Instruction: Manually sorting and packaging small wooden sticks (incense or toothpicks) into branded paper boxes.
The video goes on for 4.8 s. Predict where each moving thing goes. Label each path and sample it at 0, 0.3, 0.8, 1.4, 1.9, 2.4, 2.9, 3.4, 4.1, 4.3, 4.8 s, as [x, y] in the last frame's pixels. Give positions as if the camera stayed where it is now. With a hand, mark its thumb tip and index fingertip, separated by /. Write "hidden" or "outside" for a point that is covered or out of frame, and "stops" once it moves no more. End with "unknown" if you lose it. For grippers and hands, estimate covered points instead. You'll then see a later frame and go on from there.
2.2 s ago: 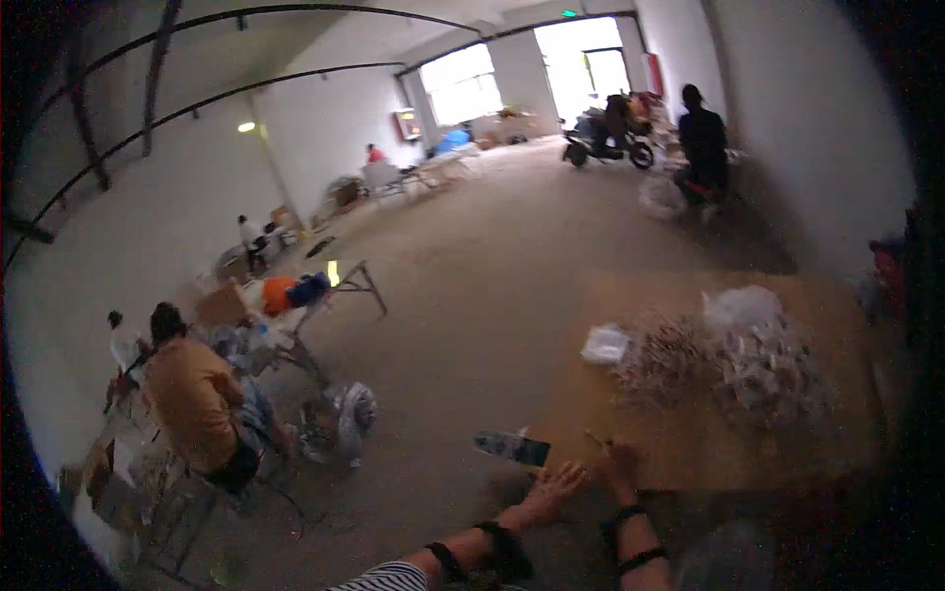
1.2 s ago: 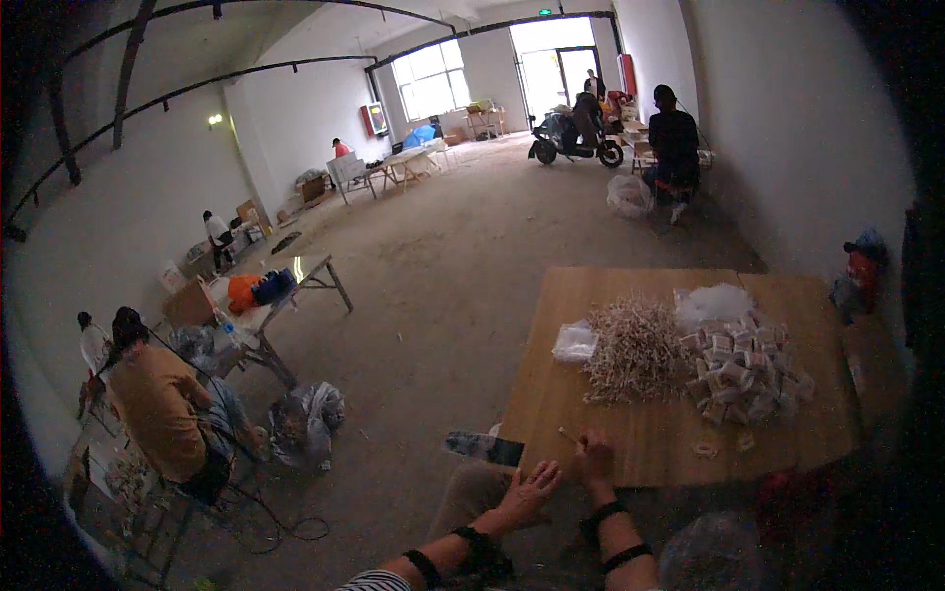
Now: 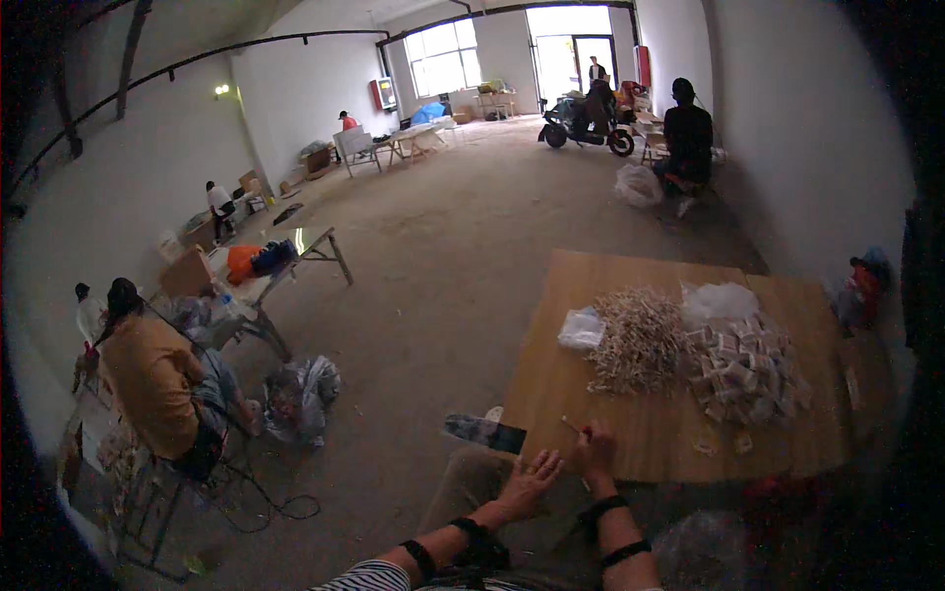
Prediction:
bunch of wooden cotton swabs: [574, 427] [578, 425] [585, 425] [578, 425] [585, 432] [593, 439] [590, 438] stops
left hand: [542, 510]/[562, 462] [548, 486]/[566, 459] [542, 505]/[572, 459] [544, 511]/[564, 461] [557, 497]/[572, 448] [574, 487]/[583, 430] [579, 487]/[587, 428] stops
right hand: [585, 435]/[586, 432] [588, 431]/[592, 427] [588, 447]/[590, 442] [586, 433]/[590, 431] [591, 440]/[593, 438] [593, 439]/[594, 433] [616, 404]/[624, 390] [621, 405]/[628, 405] [621, 405]/[630, 404] [612, 429]/[615, 426] [601, 435]/[601, 432]

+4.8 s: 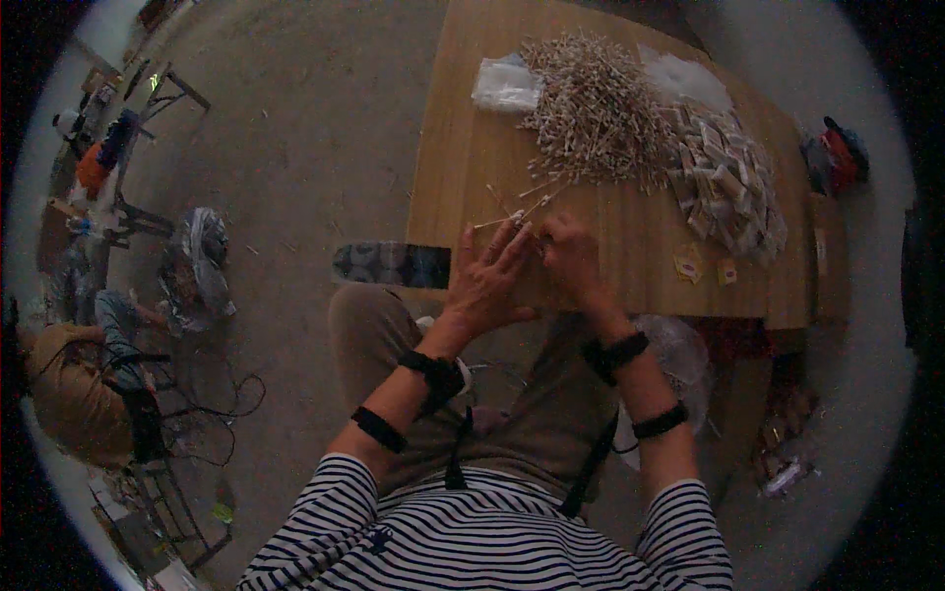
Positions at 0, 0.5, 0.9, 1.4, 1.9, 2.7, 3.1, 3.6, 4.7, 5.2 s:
bunch of wooden cotton swabs: [529, 236] [517, 228] [531, 240] [529, 236] [525, 236] [530, 257] [531, 255] hidden [533, 252] [531, 247]
right hand: [546, 238]/[545, 233] [530, 207]/[530, 195] [525, 193]/[531, 186] [553, 231]/[557, 225] [543, 237]/[546, 233] [577, 216]/[584, 212] [568, 241]/[571, 235] [509, 204]/[514, 194] [563, 245]/[571, 237] [560, 229]/[562, 223]

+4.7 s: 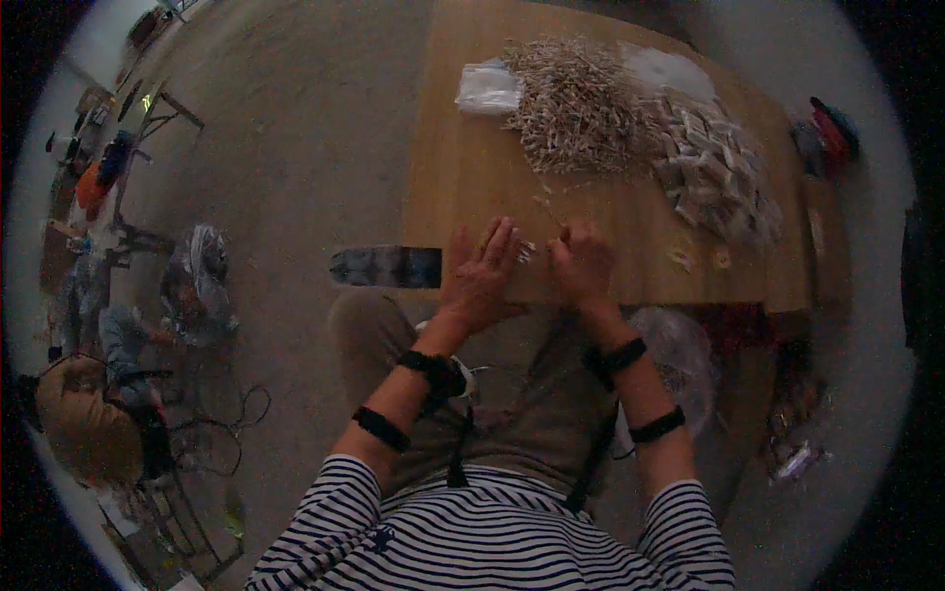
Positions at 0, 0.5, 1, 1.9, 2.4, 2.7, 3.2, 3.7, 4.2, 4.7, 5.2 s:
right hand: [554, 241]/[561, 234] [549, 225]/[551, 220] [543, 196]/[550, 196] [545, 173]/[549, 172] [533, 204]/[549, 196] [531, 204]/[548, 196] [569, 197]/[575, 188] [550, 211]/[555, 205] [556, 208]/[553, 198] [583, 163]/[588, 156] [597, 215]/[598, 205]

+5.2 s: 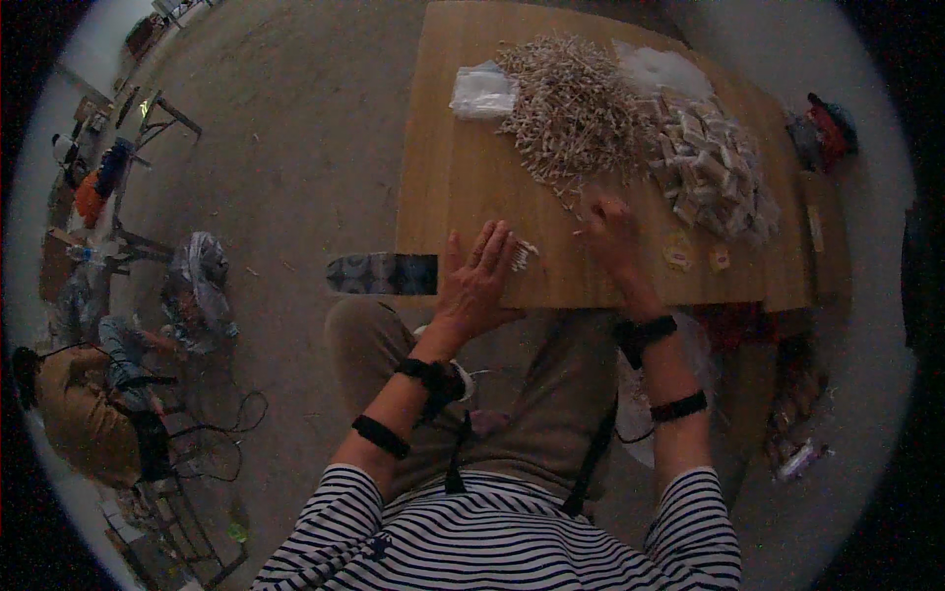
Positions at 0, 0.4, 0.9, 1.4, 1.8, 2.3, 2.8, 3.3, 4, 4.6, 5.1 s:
bunch of wooden cotton swabs: [521, 253] [521, 252] [519, 254] [508, 242] [514, 255] [517, 262] [516, 261] [520, 262] [514, 268] [502, 265] [477, 258]
left hand: [518, 314]/[511, 236] [517, 314]/[511, 236] [518, 314]/[511, 236] [516, 312]/[508, 236] [509, 317]/[510, 235] [517, 321]/[509, 242] [517, 315]/[507, 241] [520, 317]/[511, 242] [519, 315]/[511, 239] [494, 280]/[496, 245] [477, 309]/[462, 239]
right hand: [591, 217]/[592, 206] [580, 235]/[585, 231] [540, 221]/[544, 213] [523, 236]/[519, 228] [569, 197]/[572, 191] [570, 211]/[571, 195] [574, 183]/[576, 170] [582, 201]/[583, 186] [520, 241]/[517, 232] [505, 300]/[509, 243] [492, 305]/[498, 243]

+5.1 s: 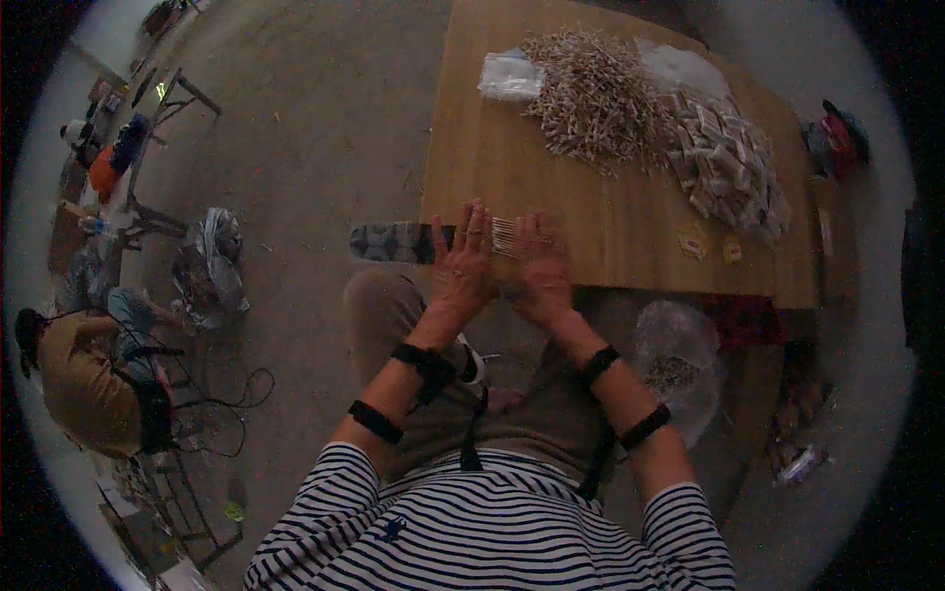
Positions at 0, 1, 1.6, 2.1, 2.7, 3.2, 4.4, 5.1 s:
left hand: [497, 286]/[487, 214] [494, 291]/[485, 219] [497, 268]/[500, 212] [499, 267]/[498, 211] [493, 288]/[482, 221] [500, 264]/[500, 220] [496, 264]/[500, 220] [487, 288]/[490, 220]
right hand: [511, 283]/[522, 220] [509, 270]/[509, 215] [537, 280]/[560, 225] [513, 264]/[519, 211] [510, 263]/[514, 216] [505, 269]/[507, 216] [580, 242]/[594, 230] [685, 264]/[697, 254]

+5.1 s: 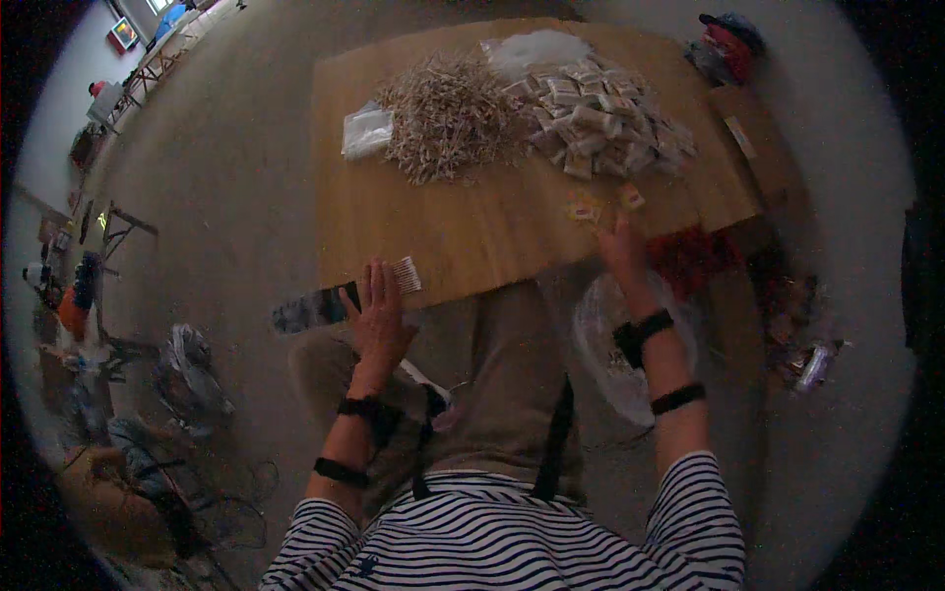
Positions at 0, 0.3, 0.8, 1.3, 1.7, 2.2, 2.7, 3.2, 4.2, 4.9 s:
small yellow paper label: [585, 211] [584, 208] [589, 202] [586, 199] [528, 216] [456, 234] [409, 270] [415, 272] [406, 275] [406, 273]
left hand: [409, 328]/[385, 267] [409, 334]/[383, 269] [423, 325]/[397, 260] [396, 304]/[392, 270] [412, 294]/[407, 265] [409, 303]/[396, 267] [412, 347]/[370, 285] [425, 346]/[387, 282] [411, 324]/[402, 280] [414, 308]/[401, 271]
right hand: [595, 234]/[606, 219] [570, 212]/[586, 198] [583, 208]/[594, 195] [580, 210]/[587, 198] [514, 222]/[514, 209] [453, 234]/[450, 227] [407, 266]/[408, 260] [419, 262]/[416, 243] [423, 303]/[405, 257] [423, 299]/[413, 259]

